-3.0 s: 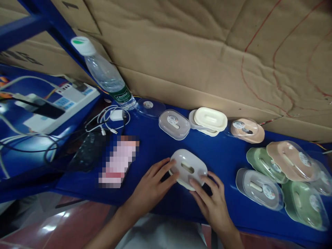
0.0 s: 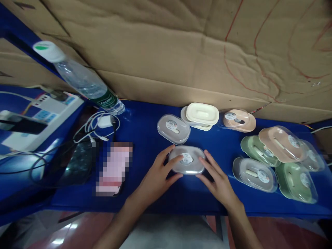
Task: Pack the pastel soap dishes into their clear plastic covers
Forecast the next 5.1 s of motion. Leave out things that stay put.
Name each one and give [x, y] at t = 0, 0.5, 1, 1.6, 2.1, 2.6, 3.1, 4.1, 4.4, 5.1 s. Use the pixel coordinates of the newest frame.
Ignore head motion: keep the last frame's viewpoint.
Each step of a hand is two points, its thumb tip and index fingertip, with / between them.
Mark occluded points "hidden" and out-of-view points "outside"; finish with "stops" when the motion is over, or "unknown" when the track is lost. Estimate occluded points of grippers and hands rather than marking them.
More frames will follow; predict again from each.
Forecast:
grey oval soap dish: [187, 161] [183, 164] [158, 145] [152, 138] stops
clear plastic cover: [187, 159] [181, 163] [156, 143] [151, 136] stops
grey oval soap dish: [191, 118] [191, 118] [191, 118] [191, 118] [200, 119] [213, 146] [212, 145] [180, 168] [181, 173] [180, 169]
cream oval drip tray: [202, 113] [202, 113] [202, 113] [200, 144] [181, 166] [183, 166] [188, 168] [180, 169] [180, 173] hidden
clear plastic cover: [237, 118] [237, 118] [237, 118] [237, 118] [237, 118] [237, 118] [237, 118] [237, 118] [237, 118] [183, 164]
cream oval drip tray: [203, 127] [203, 127] [203, 127] hidden hidden [209, 156] [202, 150] stops
left hand: [178, 172]/[183, 156] [173, 177]/[177, 158] [154, 174]/[157, 163] [172, 174]/[176, 160] [169, 178]/[176, 173] [179, 177]/[187, 163] [187, 171]/[192, 156] [170, 180]/[173, 165] [169, 184]/[173, 170] [173, 181]/[166, 157]
right hand: [200, 175]/[199, 158] [192, 178]/[194, 161] [168, 160]/[169, 139] [201, 157]/[201, 144] [201, 131]/[202, 122] [219, 161]/[215, 155] [224, 158]/[219, 152] [197, 175]/[190, 163] [223, 129]/[226, 119] [184, 183]/[180, 171]

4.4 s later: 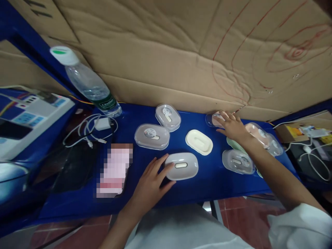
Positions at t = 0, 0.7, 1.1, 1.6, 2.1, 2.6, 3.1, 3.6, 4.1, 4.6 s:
grey oval soap dish: [182, 166] [180, 162] [181, 162] [183, 155] [187, 149] [185, 149] [180, 155] [184, 139] [198, 125] [198, 125]
clear plastic cover: [222, 118] [182, 159] [181, 160] [181, 154] [185, 147] [183, 148] [179, 153] [184, 137] [198, 123] [198, 123]
cream oval drip tray: [199, 142] [199, 142] [199, 142] [199, 142] [213, 140] [210, 137] [207, 137] [212, 151] [198, 158] [181, 163]
left hand: [171, 178]/[174, 165] [174, 175]/[168, 152] [173, 175]/[169, 154] [174, 169]/[178, 159] [183, 160]/[189, 147] [183, 159]/[188, 150] [176, 168]/[180, 160] [183, 148]/[188, 142] [182, 174]/[187, 169] [174, 174]/[176, 162]
right hand: [213, 126]/[215, 118] [185, 175]/[182, 162] [189, 173]/[180, 165] [195, 160]/[194, 144] [201, 164]/[206, 148] [199, 160]/[201, 145] [195, 163]/[197, 147] [205, 176]/[208, 160] [225, 145]/[223, 132] [223, 137]/[222, 127]

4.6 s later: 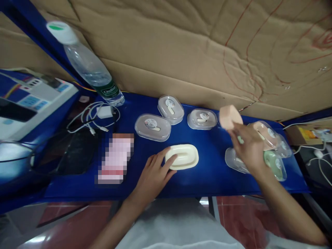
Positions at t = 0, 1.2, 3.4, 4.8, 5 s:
peach oval soap dish: [230, 118] [182, 146] [177, 152] [212, 140] [218, 130]
clear plastic cover: hidden [220, 121] [217, 117] [213, 137] [219, 128]
left hand: [173, 167]/[176, 156] [136, 159]/[128, 142] [172, 165]/[176, 159] [166, 162]/[169, 148] [191, 185]/[200, 184]
right hand: [228, 134]/[227, 123] [182, 163]/[175, 150] [218, 107]/[216, 110] [215, 150]/[209, 137] [216, 139]/[216, 125]

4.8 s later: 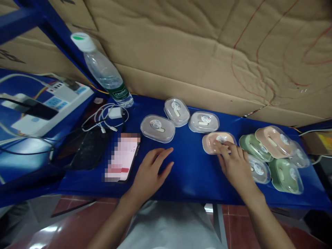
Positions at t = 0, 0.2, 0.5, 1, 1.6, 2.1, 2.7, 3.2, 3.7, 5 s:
grey oval soap dish: [158, 129] [158, 129] [158, 129] [158, 129] [159, 130] [176, 145] [179, 150] [166, 131] [168, 145] [168, 145]
clear plastic cover: [158, 127] [158, 127] [158, 127] [158, 127] [158, 127] [173, 140] [148, 132] stops
clear plastic cover: [177, 111] [177, 111] [177, 111] [177, 111] [177, 111] [177, 111] [177, 111] [177, 111] [178, 112] [171, 103]
clear plastic cover: [204, 121] [204, 121] [204, 121] [204, 121] [204, 121] [204, 121] [204, 121] [204, 121] [204, 116] [201, 103]
peach oval soap dish: [218, 144] [225, 134] [232, 123] stops
clear plastic cover: [219, 141] [226, 132] [233, 121] stops
grey oval soap dish: [259, 170] [259, 170] [259, 170] [259, 170] [246, 166] [217, 163] [217, 161] [213, 139] [211, 144] [211, 144]
clear plastic cover: [260, 169] [260, 169] [260, 169] [260, 169] [250, 165] [219, 144] [219, 141] stops
left hand: [171, 164]/[174, 151] [194, 190]/[204, 189] unknown
right hand: [221, 155]/[215, 142] [222, 143]/[222, 128] [210, 148]/[213, 134] [203, 160]/[203, 147] [238, 175]/[249, 160] [218, 156]/[216, 143] [215, 177]/[211, 165] [215, 152]/[208, 142] [209, 125]/[200, 110] [204, 127]/[199, 121]

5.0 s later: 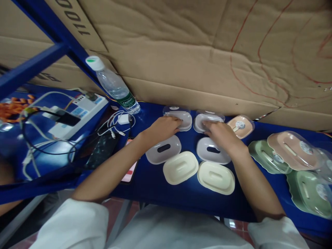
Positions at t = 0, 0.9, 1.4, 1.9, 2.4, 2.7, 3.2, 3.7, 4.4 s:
grey oval soap dish: [163, 149] [163, 149] [164, 145] [163, 141] [163, 143] [163, 143] [163, 143] [163, 143] [169, 137]
cream oval drip tray: [181, 167] [181, 167] [181, 167] [181, 167] [187, 156] [186, 156] [186, 161] stops
grey oval soap dish: [181, 121] [167, 117] stops
grey oval soap dish: [207, 124] [200, 115] [193, 122] stops
peach oval soap dish: [240, 127] [240, 127] [240, 127] [240, 127] [241, 129] [237, 129] [237, 130] [236, 127] [205, 117]
grey oval soap dish: [213, 151] [213, 151] [215, 148] [216, 126] [212, 123] stops
left hand: [178, 130]/[182, 125] [166, 142]/[178, 137] [173, 167]/[174, 148] [175, 167]/[176, 149] [193, 181]/[198, 174] [192, 184]/[198, 179] [186, 188]/[193, 187] [170, 180]/[180, 177] [165, 154]/[166, 144]
right hand: [207, 132]/[202, 126] [205, 126]/[195, 119] [216, 165]/[209, 152] [227, 143]/[217, 131] [243, 144]/[233, 128] [241, 131]/[233, 126] [236, 142]/[231, 132] [234, 133]/[230, 126] [207, 129]/[197, 118]

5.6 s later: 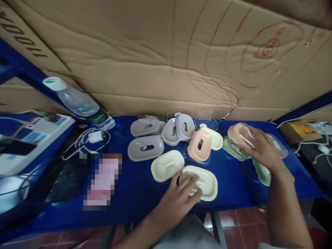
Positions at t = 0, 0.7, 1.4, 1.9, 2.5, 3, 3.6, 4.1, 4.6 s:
peach oval soap dish: [200, 145] [200, 145] [200, 145] [200, 145] [200, 145] [200, 145] [200, 145] [200, 145] [198, 167]
cream oval drip tray: [200, 183] [155, 125] stops
peach scalloped soap dish: hidden [171, 147] [153, 152] [198, 117] [209, 126] stops
clear plastic cover: hidden [173, 143] [182, 121] stops
cream oval drip tray: hidden hidden [139, 152] [157, 123] [160, 125] [151, 141] stops
green scalloped soap dish: [235, 149] [235, 149] [235, 149] [235, 149] [235, 147] [232, 153] [208, 126] [154, 124] [154, 124]
clear plastic cover: [239, 148] [239, 148] [239, 148] [238, 147] [238, 145] [235, 142] [215, 132] stops
cream oval drip tray: hidden hidden hidden hidden hidden hidden [219, 161] [203, 146] [226, 160]
left hand: [196, 195]/[198, 190] [172, 162]/[152, 133] [145, 161]/[125, 143] [162, 132]/[142, 112] [165, 140]/[157, 121] [194, 193]/[202, 185] [166, 177]/[174, 170] [153, 172]/[159, 164] [194, 196]/[202, 183]

